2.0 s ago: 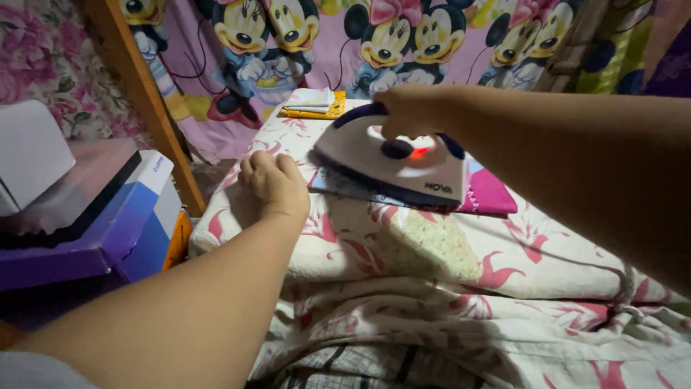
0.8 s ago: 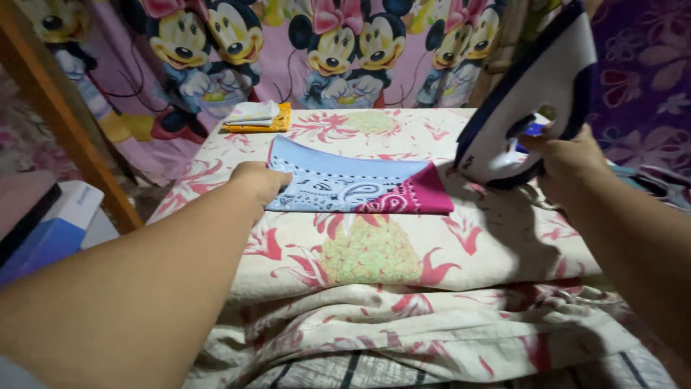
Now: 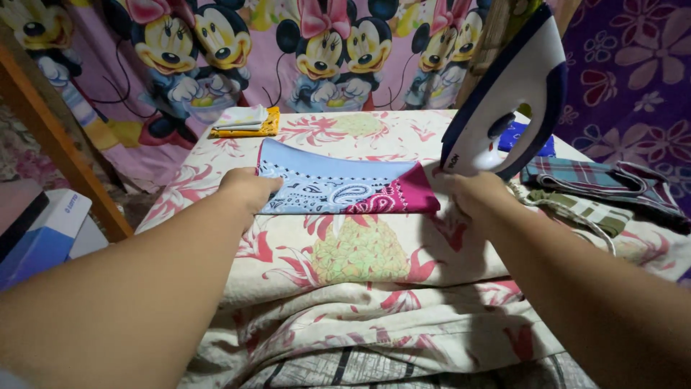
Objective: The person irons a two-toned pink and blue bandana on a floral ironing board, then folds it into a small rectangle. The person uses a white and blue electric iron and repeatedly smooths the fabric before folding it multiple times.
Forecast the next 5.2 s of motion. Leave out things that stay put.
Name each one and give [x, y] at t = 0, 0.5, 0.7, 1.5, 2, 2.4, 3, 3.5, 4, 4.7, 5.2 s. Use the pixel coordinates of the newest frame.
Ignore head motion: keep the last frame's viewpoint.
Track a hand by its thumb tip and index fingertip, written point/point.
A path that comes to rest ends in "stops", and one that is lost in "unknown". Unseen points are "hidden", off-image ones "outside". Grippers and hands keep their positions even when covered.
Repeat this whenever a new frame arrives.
pink and blue bandana: [345, 184] [339, 187] [339, 121] [347, 226] [353, 225] [339, 222] [390, 221] [403, 215] [410, 215] [405, 217] [402, 201]
left hand: [282, 183]/[281, 181] [264, 164]/[261, 171] [244, 150]/[247, 144] [274, 215]/[257, 218] [271, 212]/[264, 215] [266, 197]/[265, 201] [382, 150]/[382, 157] [363, 182]/[366, 183] [374, 172]/[375, 178] [367, 198]/[357, 192] [379, 191]/[370, 177]
right hand: [448, 181]/[456, 191] [399, 162]/[400, 167] [422, 128]/[414, 117] [326, 228]/[340, 194] [390, 209]/[407, 184] [327, 166]/[316, 167] [430, 134]/[394, 172] [423, 198]/[426, 201] [431, 205]/[443, 208] [419, 202]/[426, 198] [411, 189]/[422, 188]

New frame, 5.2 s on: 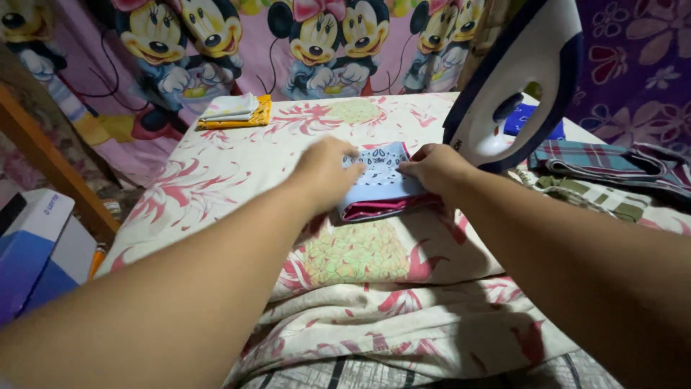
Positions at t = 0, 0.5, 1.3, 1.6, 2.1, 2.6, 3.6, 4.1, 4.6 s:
white and blue electric iron: [516, 92] [516, 92] [516, 92] [516, 92] [508, 89] [359, 161] [397, 206] [409, 158] [425, 179]
pink and blue bandana: [384, 182] [378, 177] [369, 185] [378, 183] [356, 182] stops
left hand: [363, 172]/[355, 156] [348, 207]/[350, 177] [361, 181]/[344, 149] [360, 175]/[329, 145] [259, 206]/[241, 191] [249, 205]/[236, 195] [245, 207]/[234, 204] stops
right hand: [398, 169]/[410, 168] [398, 165]/[407, 167] [381, 183]/[373, 171] [414, 185]/[405, 174] [509, 113]/[521, 113] [350, 95]/[357, 89] [383, 151]/[397, 137] [401, 115]/[416, 123] [409, 130]/[420, 118]

